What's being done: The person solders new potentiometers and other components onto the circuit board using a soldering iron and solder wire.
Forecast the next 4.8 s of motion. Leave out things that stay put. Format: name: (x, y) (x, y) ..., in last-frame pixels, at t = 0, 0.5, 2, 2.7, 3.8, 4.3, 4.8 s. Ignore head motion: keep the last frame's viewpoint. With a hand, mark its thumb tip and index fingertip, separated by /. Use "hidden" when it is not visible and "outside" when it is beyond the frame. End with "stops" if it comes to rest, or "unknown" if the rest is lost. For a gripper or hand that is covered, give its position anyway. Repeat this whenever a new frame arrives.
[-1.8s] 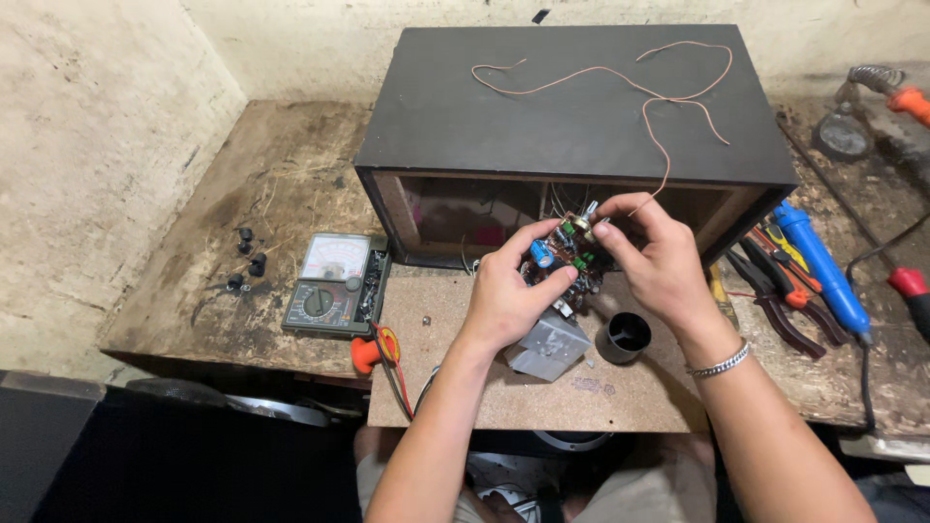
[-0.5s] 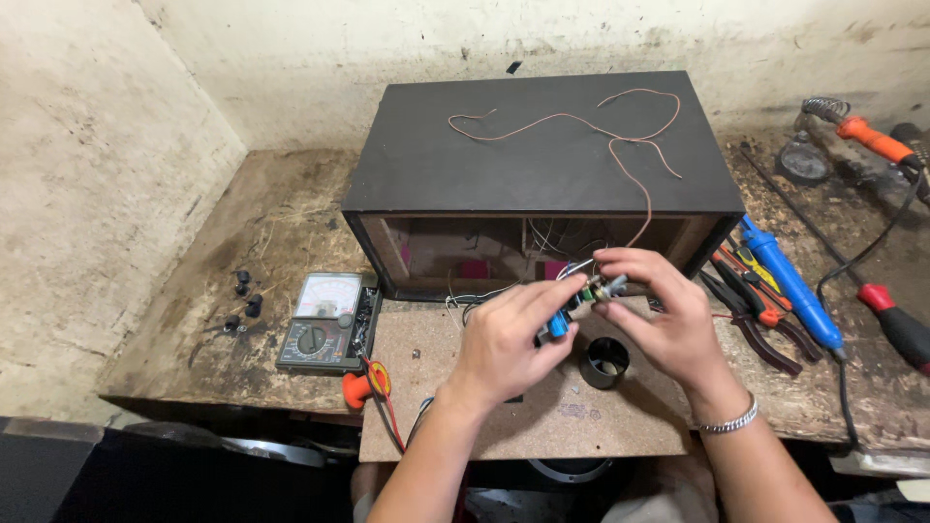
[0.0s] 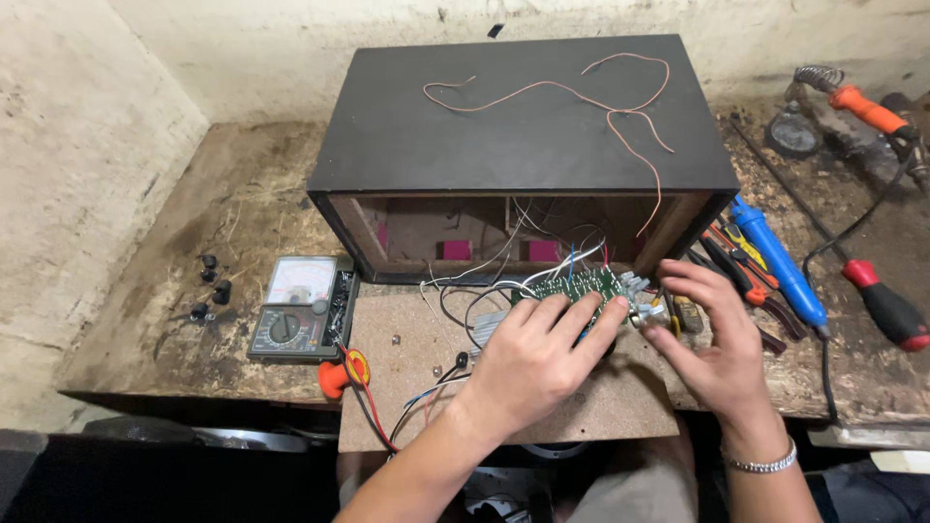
green circuit board with heatsink: (575, 301) (562, 327) (554, 320) stops
orange and yellow solder spool: (344, 373) (344, 373) (344, 373) (344, 373) (344, 379) (309, 402) (410, 430)
left hand: (597, 330)/(618, 301) (599, 380)/(612, 357) (588, 365)/(600, 352) (565, 373)/(580, 341) (343, 388)/(317, 349) (312, 408)/(302, 388) (416, 453)/(404, 416)
right hand: (646, 325)/(667, 286) (655, 342)/(647, 334) (633, 334)/(619, 337) (639, 336)/(628, 336) (846, 153)/(849, 130) unknown

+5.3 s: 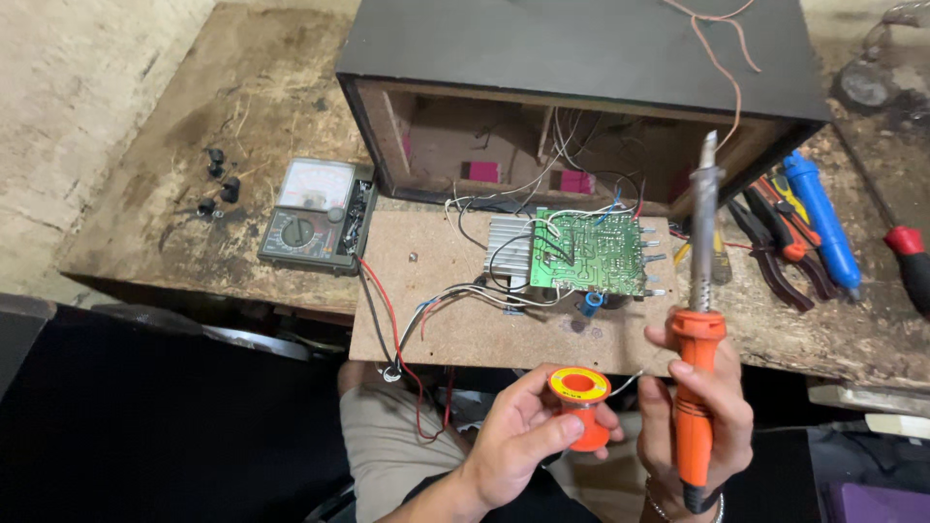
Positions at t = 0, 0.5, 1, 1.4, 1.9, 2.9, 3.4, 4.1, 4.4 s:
orange and yellow solder spool: (581, 407) (574, 397) (551, 315) (591, 230) (596, 229) (601, 237) (600, 243) stops
orange-handled soldering iron: (697, 331) (685, 313) (810, 350) (798, 311) (793, 321) (784, 313) (803, 374) (800, 387) (803, 392)
left hand: (585, 431)/(594, 389) (606, 412)/(595, 401) (588, 321)/(575, 296) (604, 238)/(579, 218) (608, 230)/(585, 218) (612, 235)/(591, 221) (611, 243)/(589, 225) stops
right hand: (649, 387)/(681, 375) (640, 381)/(664, 381) (800, 416)/(776, 389) (879, 369)/(839, 354) (850, 387)/(837, 365) (875, 387)/(836, 354) (852, 394)/(824, 453) (842, 405)/(815, 449) (851, 410)/(823, 445)

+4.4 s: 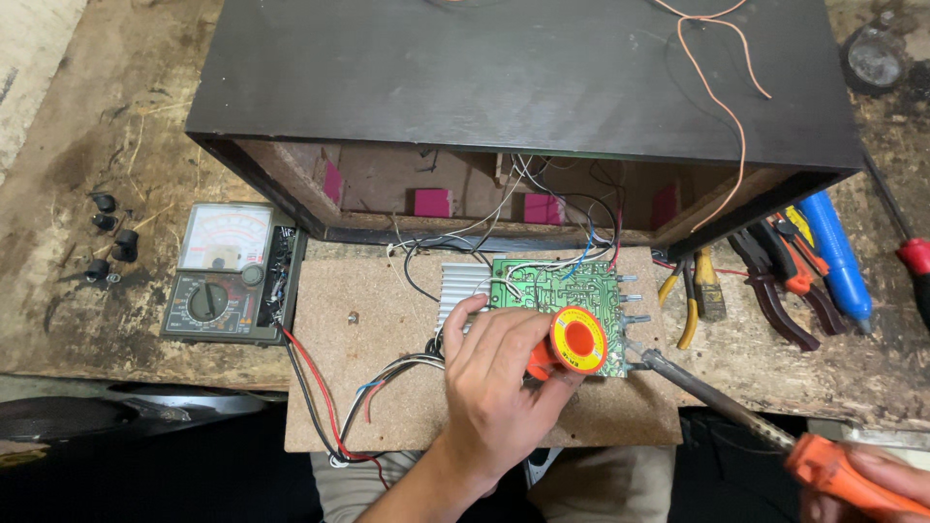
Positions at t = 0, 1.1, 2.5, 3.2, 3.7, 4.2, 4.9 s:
green circuit board with heatsink: (554, 305) (554, 305) (552, 307) (497, 236) (503, 259) stops
orange and yellow solder spool: (570, 344) (578, 350) (336, 299) stops
orange-handled soldering iron: (811, 458) (807, 463) (863, 494) (812, 437) (690, 446) (636, 467) (616, 451)
left hand: (586, 351)/(556, 326) (598, 362)/(567, 333) (579, 361)/(595, 385) (545, 320)/(552, 329) (530, 307)/(538, 306) (533, 307)/(542, 306) (528, 307)/(539, 314)
right hand: (857, 450)/(826, 489) (850, 452)/(826, 518) outside/(892, 511) (840, 457)/(776, 477) (705, 512)/(694, 457) outside/(653, 476) (622, 511)/(632, 460)

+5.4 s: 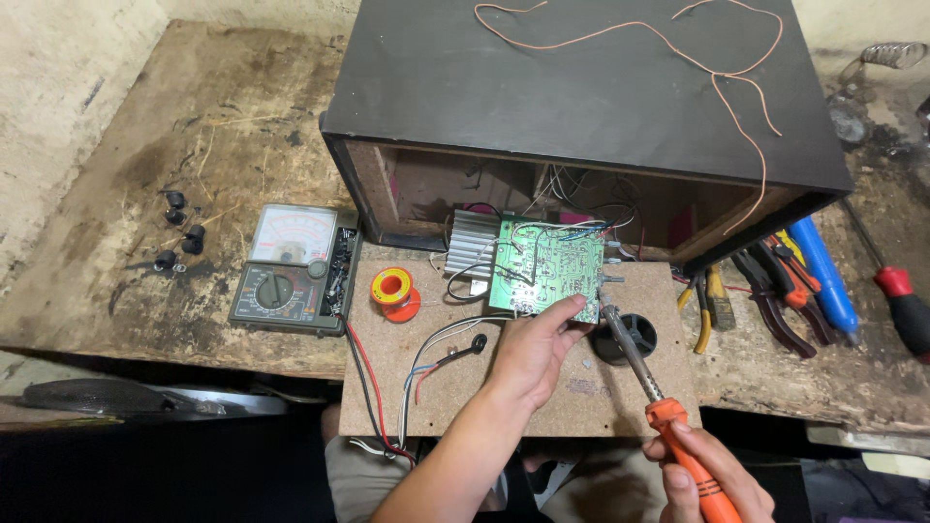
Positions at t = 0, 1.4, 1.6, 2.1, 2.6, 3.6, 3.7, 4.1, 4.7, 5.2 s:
orange-handled soldering iron: (667, 415) (671, 424) (673, 425) (671, 421) (670, 414) (742, 425) (758, 418) (769, 421) (765, 434) (754, 428)
right hand: (677, 464)/(677, 421) (688, 472)/(687, 431) (690, 471)/(686, 431) (687, 469)/(685, 429) (687, 460)/(684, 418) (755, 455)/(733, 431) (754, 469)/(776, 434) (762, 465)/(778, 434) (750, 484)/(773, 443) (760, 442)/(718, 450)

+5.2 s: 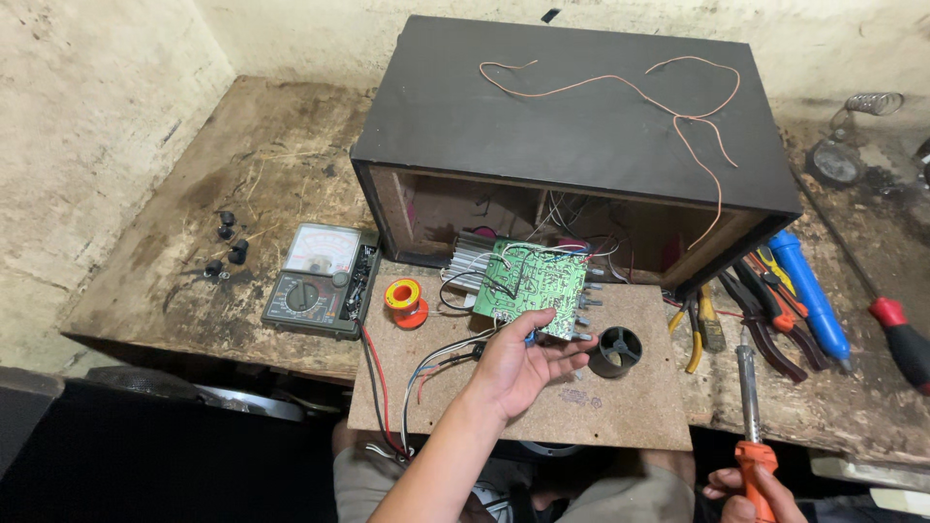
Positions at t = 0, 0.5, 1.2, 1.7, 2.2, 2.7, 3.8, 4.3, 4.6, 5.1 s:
green circuit board with heatsink: (529, 289) (529, 289) (528, 289) (528, 288) (518, 287) (518, 288) (522, 293) (522, 295) (527, 301) (531, 309)
left hand: (553, 315)/(558, 318) (549, 317)/(565, 319) (544, 309)/(583, 316) (550, 316)/(575, 305) (552, 317)/(561, 309) (550, 318)/(560, 310) (555, 319)/(562, 328) (554, 327)/(557, 330) (556, 332)/(553, 342) (542, 405)/(520, 349)
right hand: (760, 471)/(719, 478) (754, 487)/(732, 470) (745, 480)/(724, 469) (732, 504)/(750, 461) (737, 499)/(744, 461) (748, 474)/(712, 473) (740, 485)/(724, 468) (729, 502)/(752, 460) (729, 507)/(753, 463) (766, 480)/(726, 480)

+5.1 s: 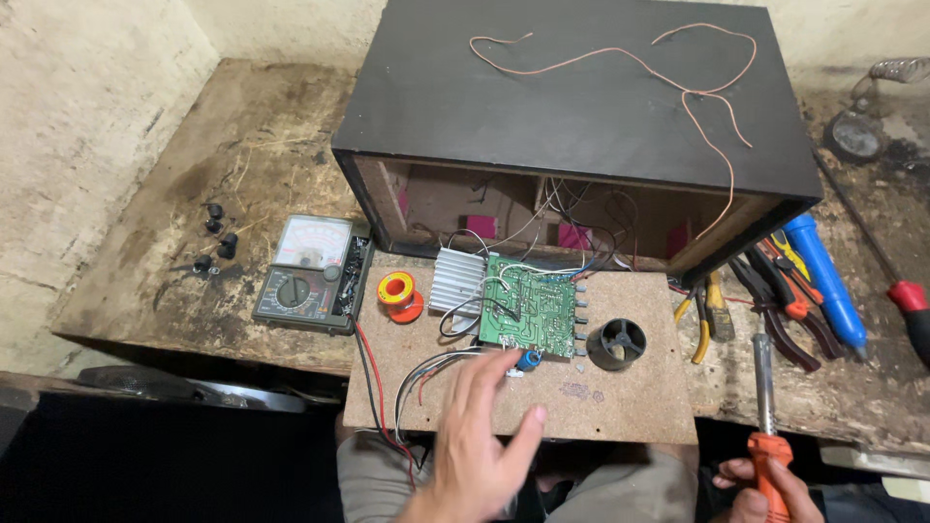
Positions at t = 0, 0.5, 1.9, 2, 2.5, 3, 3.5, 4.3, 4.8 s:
orange-handled soldering iron: (769, 447) (811, 445) (879, 472) (907, 496) (660, 507) (771, 499) (636, 446) (645, 438) (649, 436)
blue and yellow desoldering pump: (821, 275) (821, 275) (597, 522) outside outside outside (452, 206) (496, 220) (493, 239)
left hand: (539, 408)/(515, 350) (545, 363)/(527, 283) outside/(620, 503) outside/(614, 506) (661, 500)/(606, 520) outside (497, 227)/(472, 197) (499, 243)/(513, 195) (507, 261)/(515, 210)
right hand: (774, 469)/(732, 468) (789, 483)/(815, 450) (874, 501)/(881, 475) outside/(874, 490) outside/(641, 509) outside/(790, 518) (649, 497)/(649, 449) (674, 489)/(663, 437) (683, 490)/(666, 434)

